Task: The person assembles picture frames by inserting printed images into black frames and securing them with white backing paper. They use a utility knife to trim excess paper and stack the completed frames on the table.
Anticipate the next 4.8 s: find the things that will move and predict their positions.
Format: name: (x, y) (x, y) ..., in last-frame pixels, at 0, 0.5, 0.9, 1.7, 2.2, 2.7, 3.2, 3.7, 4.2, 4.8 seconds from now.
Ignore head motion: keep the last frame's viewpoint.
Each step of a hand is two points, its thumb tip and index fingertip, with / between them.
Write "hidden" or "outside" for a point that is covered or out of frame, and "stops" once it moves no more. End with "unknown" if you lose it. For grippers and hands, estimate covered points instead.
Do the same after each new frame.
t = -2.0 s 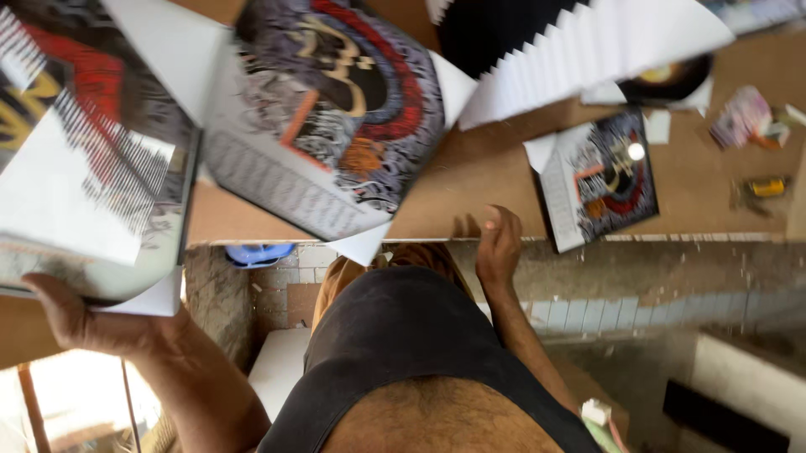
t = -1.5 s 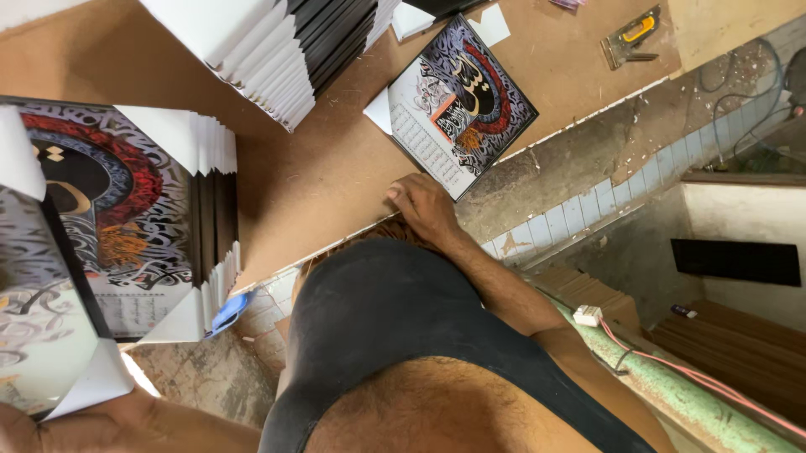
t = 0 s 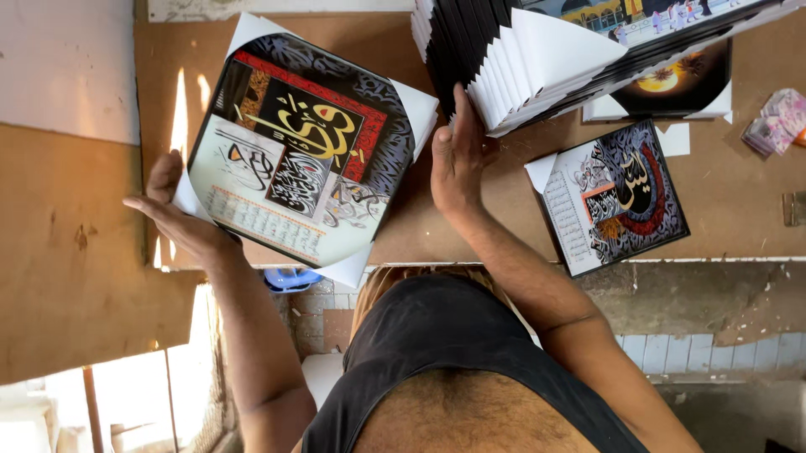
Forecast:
framed calligraphy picture with red square design: (306, 148) (319, 141) (282, 138) hidden hidden hidden hidden hidden hidden hidden
stack of black frames with white corners: hidden hidden (437, 194) (543, 180) stops
framed calligraphy picture with red arc design: (611, 198) (611, 198) (611, 198) (684, 181) outside outside outside outside outside outside
white notched paper corner: (674, 138) (674, 138) (674, 138) (674, 138) (674, 138) (674, 138) (674, 138) (805, 150) outside outside
left hand: (118, 210)/(164, 165) (117, 210)/(191, 166) (142, 251)/(138, 219) (524, 185)/(518, 188) (663, 119)/(650, 107) (667, 160)/(642, 135) (711, 255)/(727, 232) (727, 265)/(760, 238) (784, 229)/(802, 193) (792, 226)/(788, 193)
right hand: (451, 137)/(463, 92) (494, 85)/(428, 79) (462, 105)/(441, 75) (604, 228)/(598, 229) (732, 239)/(726, 225) (783, 211)/(778, 188) (634, 161)/(653, 139) (646, 162)/(659, 142) outside outside

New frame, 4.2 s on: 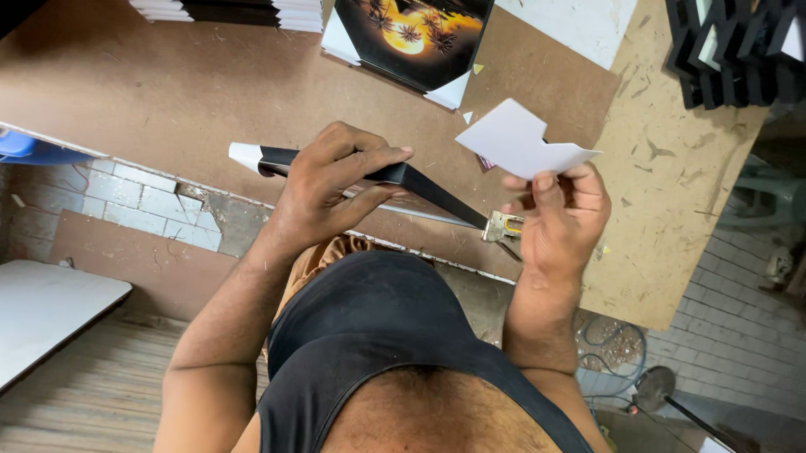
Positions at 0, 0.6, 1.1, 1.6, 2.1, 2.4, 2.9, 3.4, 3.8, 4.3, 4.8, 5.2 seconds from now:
framed calligraphy picture with red arc design: (378, 186) (347, 180) (348, 177) (361, 194) (361, 172) (353, 179) (369, 192) (369, 195) (372, 182) (393, 159) (410, 220) (423, 217)
metal staple gun with yellow handle: (506, 228) (506, 228) (506, 228) (506, 228) (496, 225) (486, 230) (466, 225) (466, 228) (501, 218) (535, 231) stops
white notched paper corner: (523, 142) (419, 187) (408, 188) (411, 220) (430, 207) (432, 211) (452, 214) (454, 214) (450, 211) (236, 167) (306, 200) (310, 193)
left hand: (398, 199)/(405, 151) (402, 197)/(389, 143) (399, 213)/(397, 185) (399, 234)/(411, 193) (426, 225)/(423, 208) (434, 223)/(429, 216) (457, 231)/(446, 222) (460, 232)/(449, 224) (428, 240)/(420, 223) (302, 226)/(305, 206) (414, 249)/(402, 221) (391, 224)/(415, 199)
right hand: (541, 178)/(542, 169) (440, 203)/(458, 191) (431, 216)/(451, 198) (403, 194)/(398, 209) (489, 226)/(511, 205) (494, 245)/(504, 222) (470, 236)/(486, 233) (463, 235)/(479, 236) (488, 230)/(509, 218) (484, 219)/(481, 188) (405, 239)/(402, 208) (488, 160)/(508, 153)

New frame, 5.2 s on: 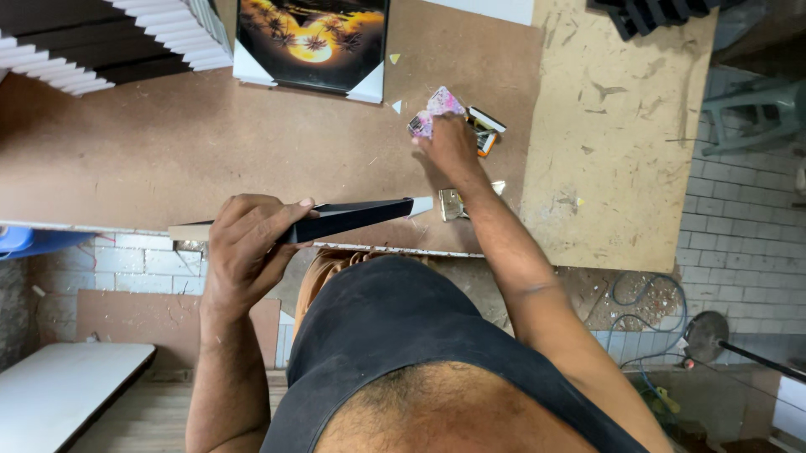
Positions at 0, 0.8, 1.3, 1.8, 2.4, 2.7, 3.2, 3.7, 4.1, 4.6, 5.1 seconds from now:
framed calligraphy picture with red arc design: (309, 220) (290, 210) (292, 208) (291, 219) (316, 227) (303, 230) (320, 239) (325, 223) (327, 221) (330, 220) (329, 211)
white notched paper corner: (189, 233) hidden hidden hidden hidden hidden (241, 231) (246, 239) (250, 232) (249, 230) (246, 225)
white notched paper corner: hidden (421, 181) (379, 199) (368, 211) (381, 236) (382, 217) (420, 206) (418, 199) stops
left hand: (302, 236)/(307, 204) (367, 222)/(351, 173) (367, 206)/(335, 173) (357, 232)/(338, 208) (367, 253)/(370, 218) (383, 240)/(373, 211) (426, 221)/(415, 219) (428, 213)/(419, 205) (437, 208)/(422, 200) (439, 209)/(425, 200) (417, 237)/(395, 217)
right hand: (410, 139)/(429, 127) (440, 202)/(452, 184) (405, 202)/(413, 189) (386, 228)/(394, 194) (371, 198)/(383, 219) (446, 195)/(453, 176) (469, 217)/(465, 190) (463, 206)/(481, 201) (465, 204)/(487, 197) (445, 213)/(462, 202) (455, 207)/(472, 192)

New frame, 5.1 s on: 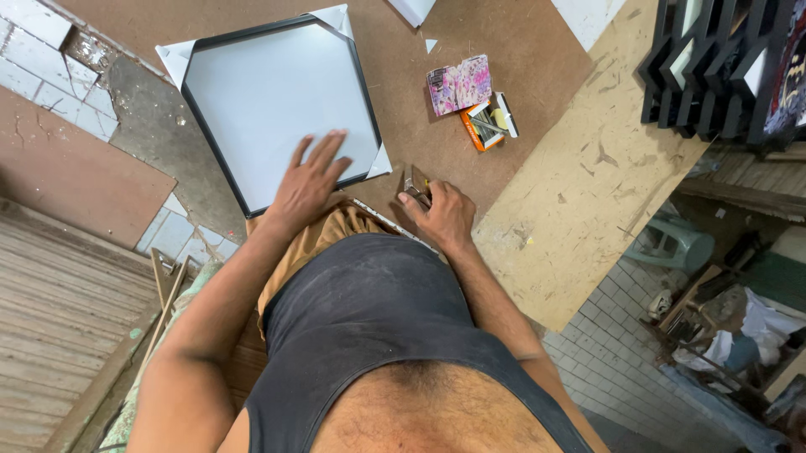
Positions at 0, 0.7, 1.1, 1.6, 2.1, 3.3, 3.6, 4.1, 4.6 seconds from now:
framed calligraphy picture with red arc design: (280, 113) (235, 129) (247, 103) (203, 76) (183, 55) (199, 26) (250, 58) (258, 66) (263, 75)
metal staple gun with yellow handle: (419, 191) (404, 188) (404, 188) (404, 188) (404, 188) (404, 188) (413, 177) (392, 177) (373, 174)
white notched paper corner: (380, 164) (66, 47) (56, 26) (29, 0) outside outside (172, 138) (206, 155) (212, 162)
white notched paper corner: hidden (452, 80) (459, 88) (306, 103) (274, 77) (311, 110) (340, 145) (353, 143) (356, 151)
left hand: (351, 199)/(343, 167) (207, 182)/(214, 169) (296, 127)/(301, 66) (287, 121)/(280, 32) (256, 115)/(242, 75) (288, 138)/(299, 107) (338, 158)/(337, 146) (349, 163)/(345, 151) (355, 170)/(347, 160)
right hand: (403, 196)/(426, 192) (434, 93)/(442, 93) (486, 126)/(484, 127) (341, 140)/(363, 124) (321, 136)/(341, 125) (402, 142)/(413, 144) (393, 200)/(413, 173) (381, 184)/(400, 192) (361, 178)/(380, 183)

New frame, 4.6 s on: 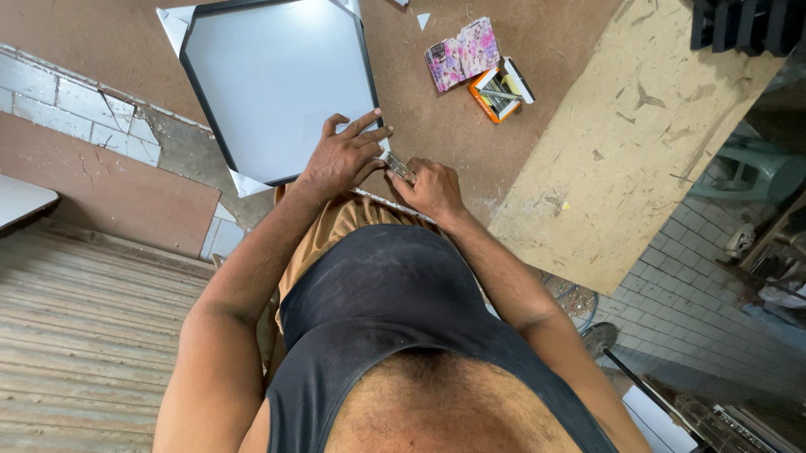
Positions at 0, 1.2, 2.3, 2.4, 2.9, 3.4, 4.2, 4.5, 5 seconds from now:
framed calligraphy picture with red arc design: (280, 91) (388, 91) outside outside hidden hidden outside outside outside
metal staple gun with yellow handle: (402, 170) hidden hidden hidden (534, 198) stops
left hand: (383, 169)/(374, 160) (234, 154)/(218, 120) (213, 105)/outside (3, 75)/outside unknown
right hand: (391, 175)/(410, 177) (508, 198)/(496, 126) (658, 103)/outside (680, 34)/outside unknown

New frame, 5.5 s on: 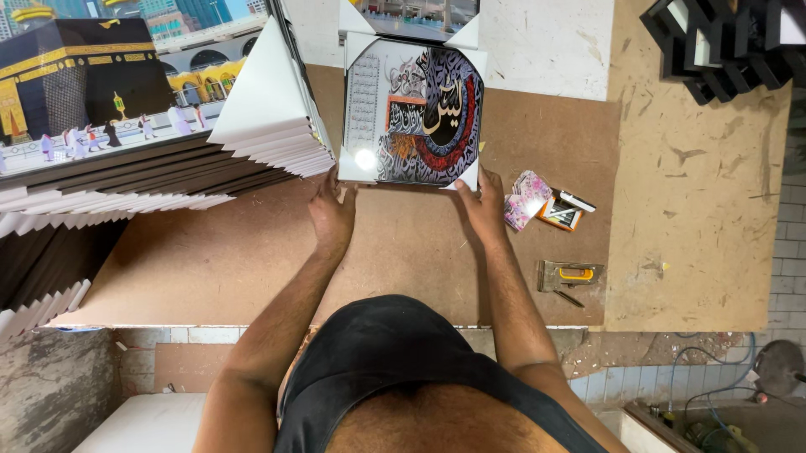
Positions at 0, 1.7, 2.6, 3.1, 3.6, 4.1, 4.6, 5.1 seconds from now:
framed calligraphy picture with red arc design: (413, 116) (454, 121) stops
framed calligraphy picture with red arc design: hidden hidden (711, 36) (535, 272) (563, 266) (525, 298) (458, 318) (452, 312)
white notched paper corner: hidden hidden hidden hidden hidden (511, 164) (509, 255) (507, 275)
left hand: (352, 187)/(335, 167) (346, 274)/(333, 273) (408, 208)/(398, 194) (462, 196)/(463, 174) (430, 277)/(425, 253) (444, 289)/(442, 265) (504, 301)/(475, 243) (480, 284)/(474, 273)
right hand: (457, 185)/(472, 163) outside/(801, 88) (725, 148)/(707, 137) (496, 275)/(488, 255) (532, 209)/(550, 187) (508, 175)/(513, 173) (534, 269)/(547, 253) (521, 276)/(529, 263)

